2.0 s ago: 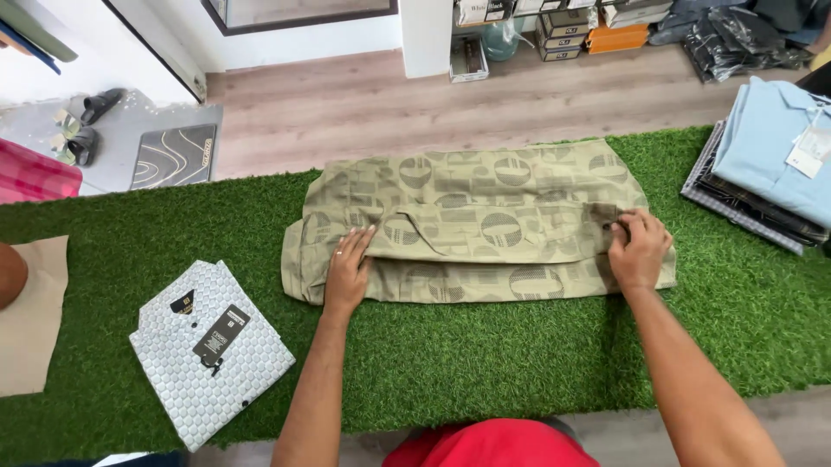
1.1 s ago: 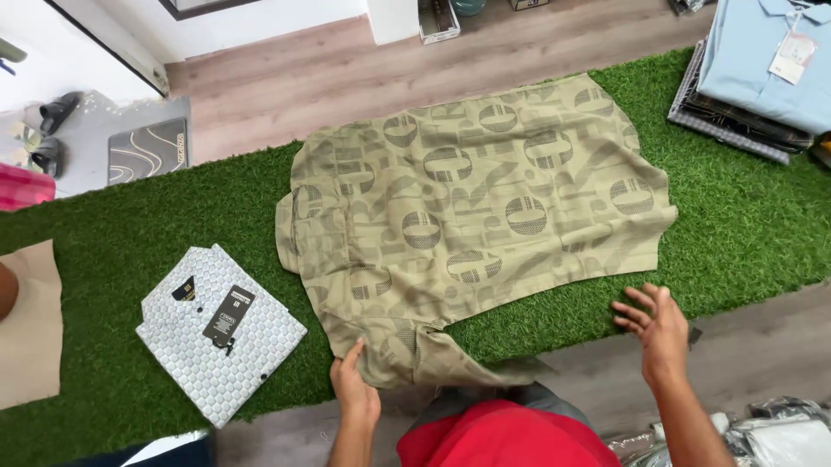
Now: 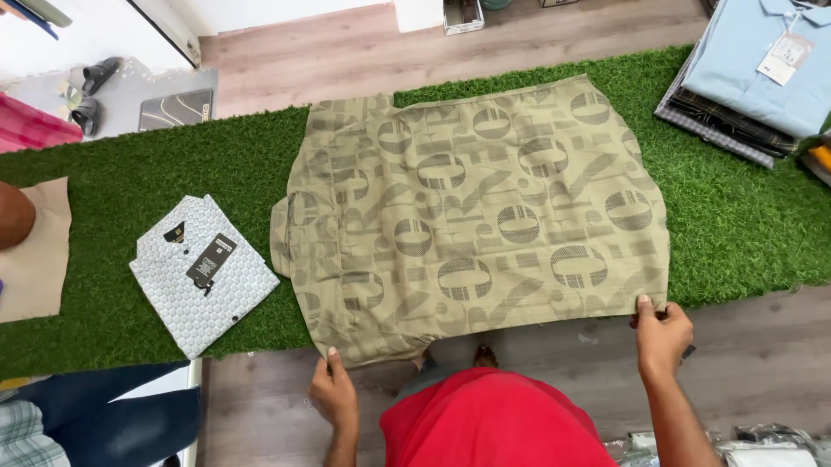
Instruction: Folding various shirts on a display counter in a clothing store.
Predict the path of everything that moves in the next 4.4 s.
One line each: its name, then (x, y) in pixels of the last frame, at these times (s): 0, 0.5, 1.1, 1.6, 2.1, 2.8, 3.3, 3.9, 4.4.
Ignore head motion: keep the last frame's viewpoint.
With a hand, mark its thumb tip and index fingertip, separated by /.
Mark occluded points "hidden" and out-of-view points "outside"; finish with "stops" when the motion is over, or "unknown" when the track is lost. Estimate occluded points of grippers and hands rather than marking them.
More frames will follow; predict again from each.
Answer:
left hand: (337, 350)/(340, 368) (356, 243)/(339, 213) (354, 234)/(332, 205) (344, 354)/(300, 352) (349, 350)/(352, 346) (321, 259)/(316, 273) (348, 293)/(347, 285) (366, 276)/(357, 271) (348, 234)/(363, 229)
right hand: (642, 295)/(647, 303) (431, 246)/(434, 210) (580, 152)/(610, 128) (638, 290)/(671, 280) (636, 291)/(640, 298) (656, 215)/(647, 220) (492, 295)/(490, 296) (536, 247)/(555, 213) (419, 314)/(422, 320)

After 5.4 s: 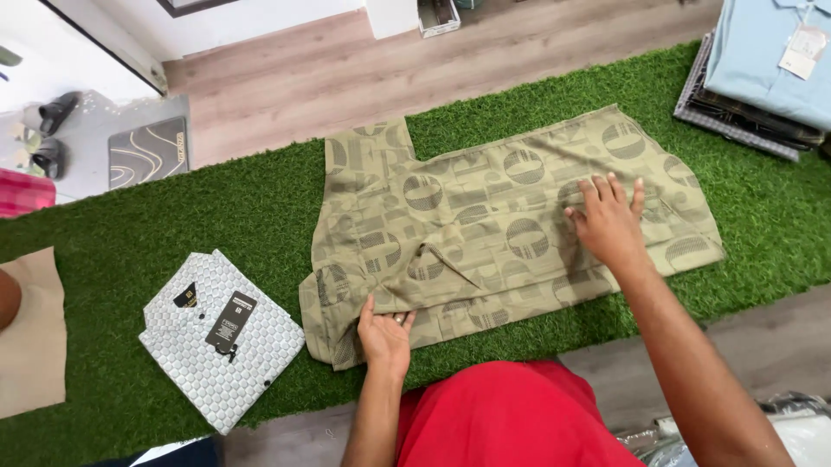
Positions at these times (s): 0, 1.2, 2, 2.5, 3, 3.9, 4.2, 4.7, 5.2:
olive green patterned shirt: (500, 240) (502, 230) (504, 260) (505, 257) (505, 258) (509, 258) (506, 258) (491, 257) (448, 273)
left hand: (369, 296)/(383, 286) (357, 166)/(336, 167) (365, 234)/(363, 239) (374, 283)/(396, 234) (412, 312)/(422, 282) (458, 281)/(433, 248) (464, 292)/(406, 242) (464, 289)/(404, 247) (475, 243)/(486, 241)
right hand: (570, 208)/(584, 181) (574, 140)/(553, 110) (572, 226)/(568, 209) (476, 220)/(447, 233) (525, 142)/(462, 140) (540, 243)/(550, 220) (543, 230)/(554, 198) (647, 208)/(668, 201) (505, 278)/(513, 245)

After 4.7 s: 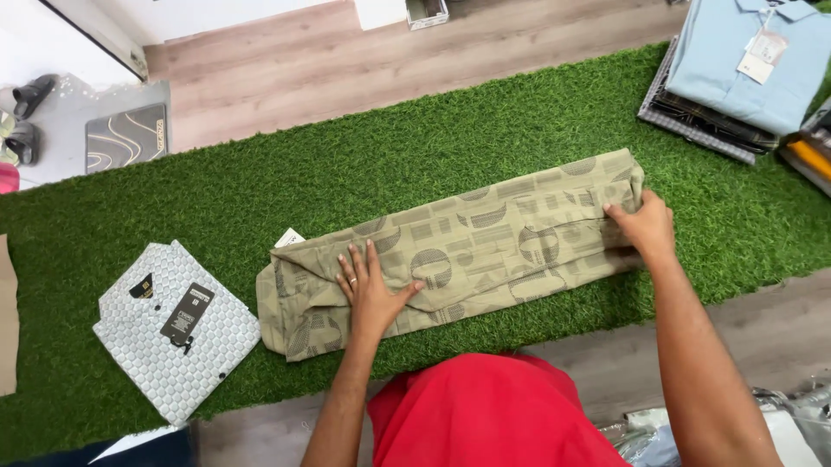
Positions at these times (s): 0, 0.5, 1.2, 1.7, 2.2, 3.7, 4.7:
olive green patterned shirt: (457, 254) (415, 269) (412, 268) (412, 265) (410, 266) (359, 287) (359, 277)
left hand: (423, 285)/(366, 242) (434, 240)/(447, 238) (462, 259)/(451, 235) (437, 251)/(439, 243) (458, 263)/(437, 233) (329, 289)/(312, 278) (299, 264)/(302, 240)
right hand: (607, 209)/(629, 202) (458, 275)/(468, 242) (483, 241)/(490, 208) (484, 253)/(489, 247) (494, 229)/(507, 212) (397, 269)/(400, 234) (404, 347)/(401, 311)

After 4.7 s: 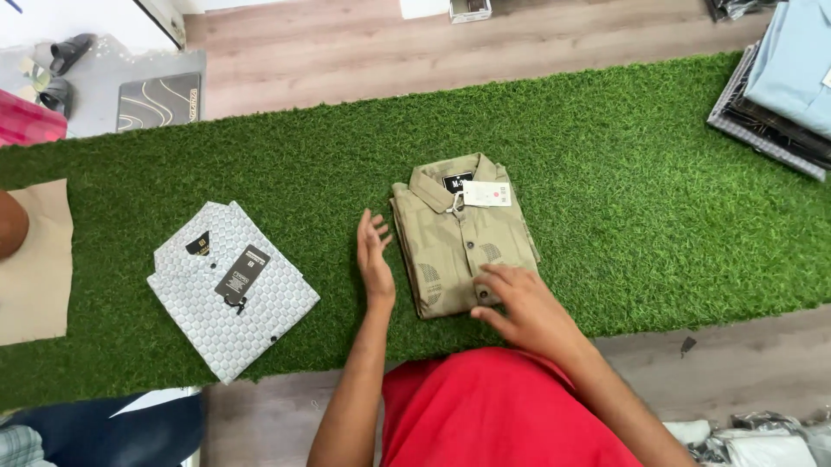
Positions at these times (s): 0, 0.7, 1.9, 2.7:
olive green patterned shirt: (465, 237) (464, 242) (690, 215) outside
left hand: (367, 230)/(364, 209) (437, 287)/(419, 269) (603, 247)/(595, 199) (823, 144)/(818, 135)
right hand: (475, 319)/(474, 284) (513, 245)/(522, 253) (688, 245)/(682, 227) (823, 199)/(828, 185)

